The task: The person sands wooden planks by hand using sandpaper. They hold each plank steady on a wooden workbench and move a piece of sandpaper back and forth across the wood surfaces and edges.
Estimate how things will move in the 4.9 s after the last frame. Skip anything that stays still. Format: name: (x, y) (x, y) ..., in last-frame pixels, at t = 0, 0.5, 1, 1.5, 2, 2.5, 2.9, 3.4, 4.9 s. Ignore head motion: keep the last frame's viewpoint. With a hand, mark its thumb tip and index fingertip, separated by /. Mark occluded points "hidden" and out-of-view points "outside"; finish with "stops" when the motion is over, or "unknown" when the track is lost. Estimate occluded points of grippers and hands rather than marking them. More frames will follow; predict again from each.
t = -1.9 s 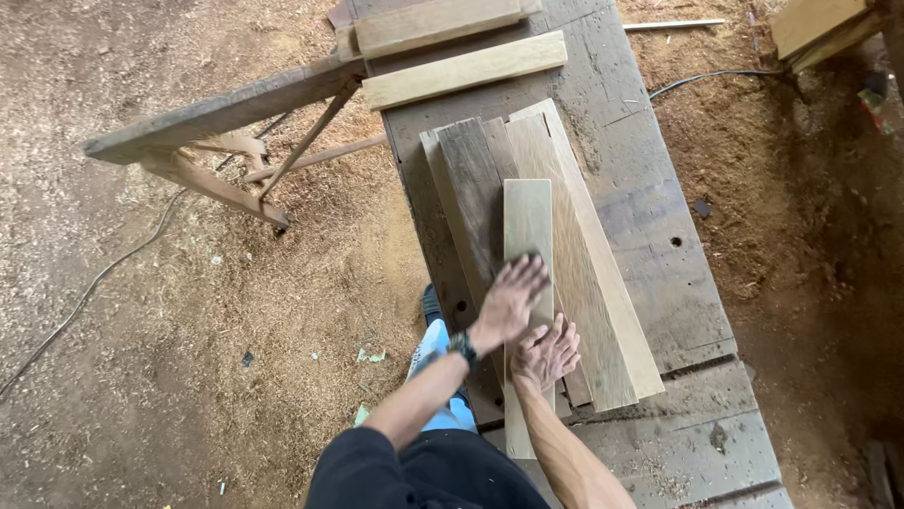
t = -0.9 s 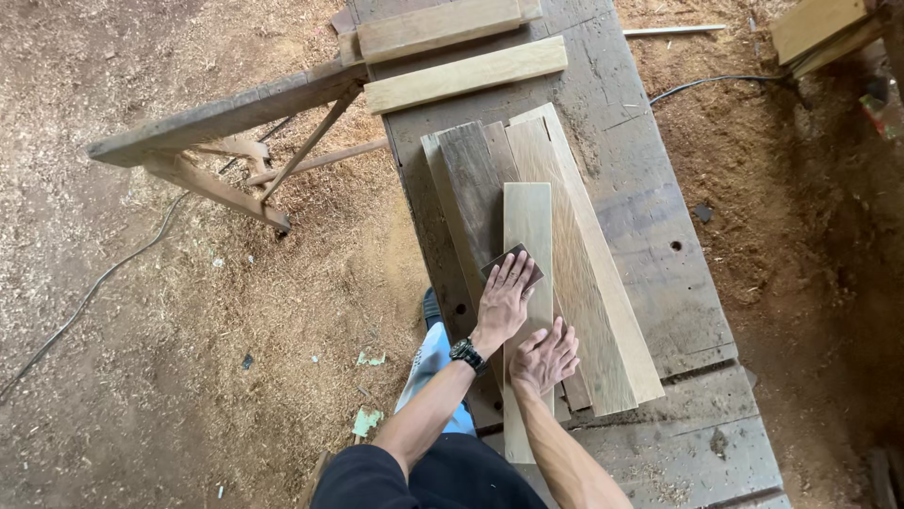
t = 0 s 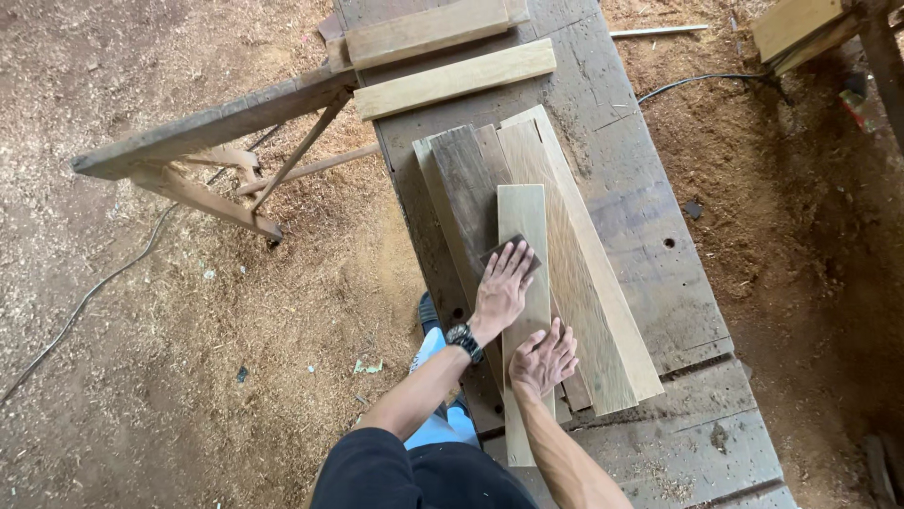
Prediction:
dark brown square of sandpaper: (511, 259) (517, 174) (509, 218) (522, 187) (504, 165) (504, 196) (506, 160) (513, 214) (502, 187)
left hand: (528, 275)/(528, 249) (542, 181)/(539, 166) (522, 236)/(523, 211) (538, 202)/(540, 179) (528, 171)/(522, 153) (520, 214)/(520, 192) (529, 168)/(524, 152) (524, 233)/(527, 212) (513, 206)/(510, 184)
right hand: (538, 334)/(558, 320) (536, 330)/(555, 315) (537, 323)/(556, 309) (536, 323)/(557, 310) (536, 322)/(554, 308) (535, 323)/(554, 308) (534, 319)/(553, 305) (535, 322)/(554, 308) (527, 314)/(550, 300)

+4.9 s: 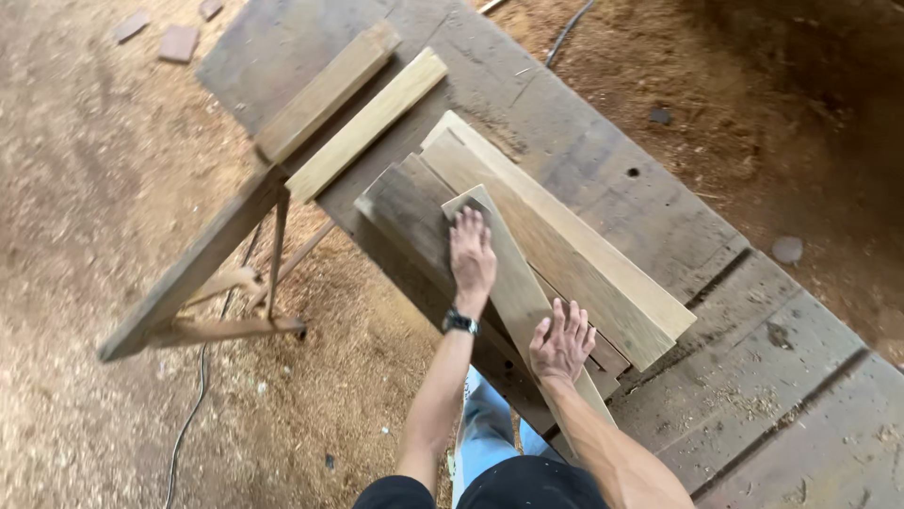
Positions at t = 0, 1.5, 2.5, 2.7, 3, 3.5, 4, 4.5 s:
dark brown square of sandpaper: (468, 216) (463, 200) (452, 189) (467, 216) (465, 221) (474, 242) (464, 192) (481, 244)
left hand: (484, 229)/(474, 210) (482, 200)/(474, 187) (475, 187)/(465, 176) (486, 226)/(478, 209) (482, 230)/(473, 213) (494, 254)/(485, 235) (484, 191)/(477, 180) (500, 256)/(491, 236)

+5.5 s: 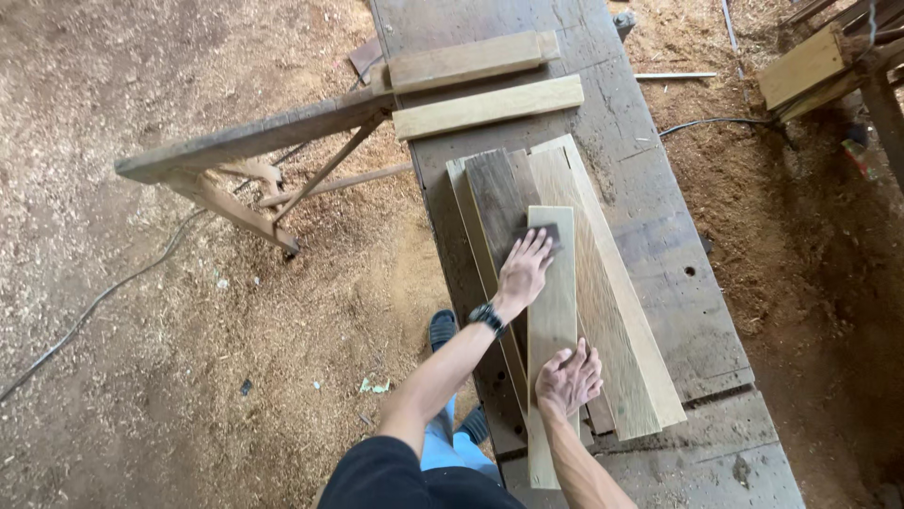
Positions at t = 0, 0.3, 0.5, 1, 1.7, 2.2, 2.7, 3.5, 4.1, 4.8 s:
dark brown square of sandpaper: (538, 242) (537, 219) (541, 196) (529, 308) (541, 197) (531, 220) (523, 222) (517, 240) (501, 223) (505, 244)
left hand: (548, 259)/(549, 239) (551, 235)/(550, 216) (559, 204)/(555, 192) (539, 332)/(542, 308) (551, 211)/(553, 196) (539, 236)/(542, 222) (513, 249)/(527, 232) (504, 268)/(510, 252) (243, 200)/(231, 161) (226, 171)/(233, 139)
right hand: (566, 350)/(585, 339) (564, 351)/(584, 339) (564, 350)/(583, 338) (558, 342)/(578, 331) (544, 347)/(564, 336) (518, 296)/(545, 269) (523, 248)/(528, 225) (520, 273)/(517, 245) (503, 253)/(502, 227) (505, 273)/(506, 250)

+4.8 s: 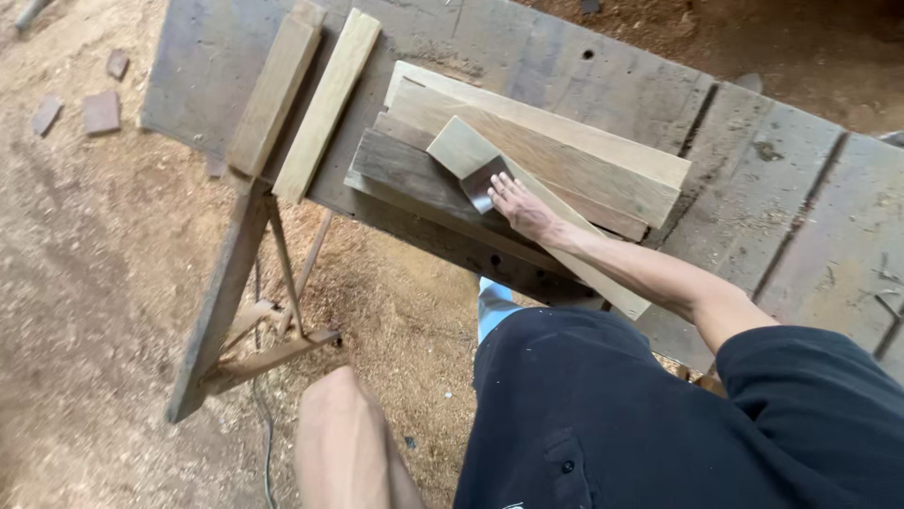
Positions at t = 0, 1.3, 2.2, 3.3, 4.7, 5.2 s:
dark brown square of sandpaper: (487, 185) (516, 149) (526, 171) (504, 147) (513, 124) (563, 187)
left hand: (292, 356)/(272, 330) (528, 173)/(523, 147) (538, 179)/(531, 153) (525, 149)/(506, 134) (536, 120)/(521, 104) (586, 193)/(574, 174)
right hand: (509, 205)/(493, 188) (549, 175)/(523, 156) (589, 225)/(588, 190) (604, 210)/(595, 180) (598, 206)/(589, 181) (596, 208)/(589, 181)

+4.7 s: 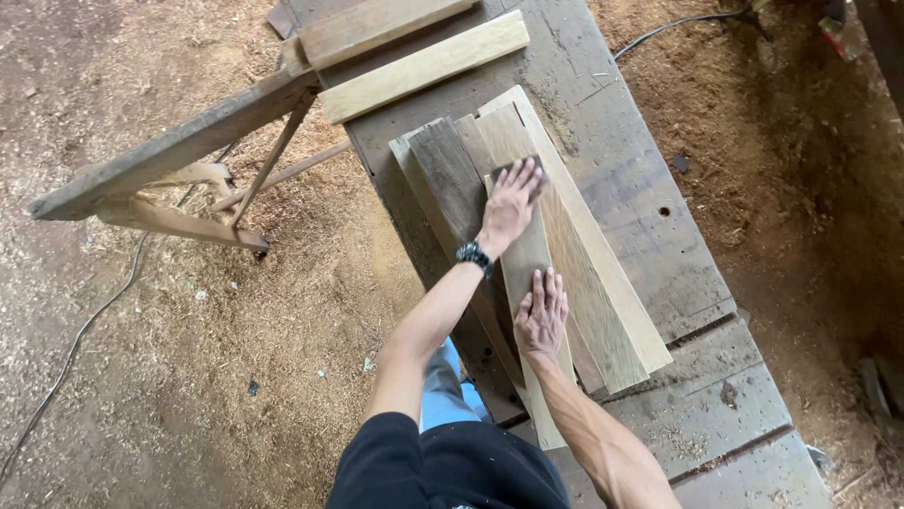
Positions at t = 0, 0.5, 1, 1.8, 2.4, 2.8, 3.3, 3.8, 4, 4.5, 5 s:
dark brown square of sandpaper: (520, 178) (514, 260) (505, 175) (509, 162) (512, 215) (512, 180) (510, 200) (506, 241) (508, 237) (516, 191) (512, 174)
left hand: (539, 191)/(538, 168) (527, 280)/(531, 258) (522, 186)/(522, 166) (535, 164)/(528, 150) (529, 231)/(533, 207) (536, 194)/(533, 173) (528, 217)/(528, 195) (526, 261)/(525, 238) (527, 252)/(527, 231) (537, 205)/(535, 185) (527, 188)/(527, 168)

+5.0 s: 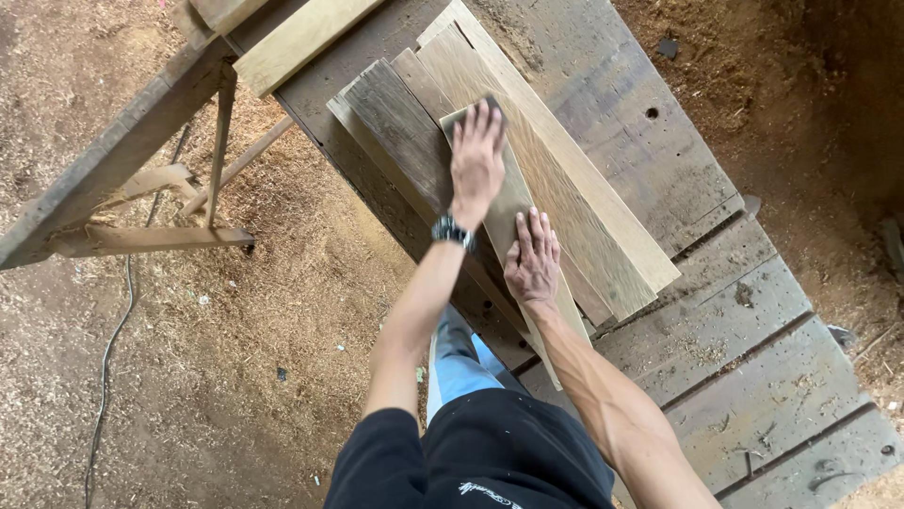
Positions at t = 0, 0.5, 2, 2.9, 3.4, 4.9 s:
dark brown square of sandpaper: (480, 120) (490, 201) (465, 96) (465, 135) (464, 123) (443, 130)
left hand: (500, 133)/(496, 109) (509, 218)/(506, 194) (489, 101)/(482, 83) (490, 151)/(482, 126) (485, 137)/(480, 112) (461, 144)/(446, 121)

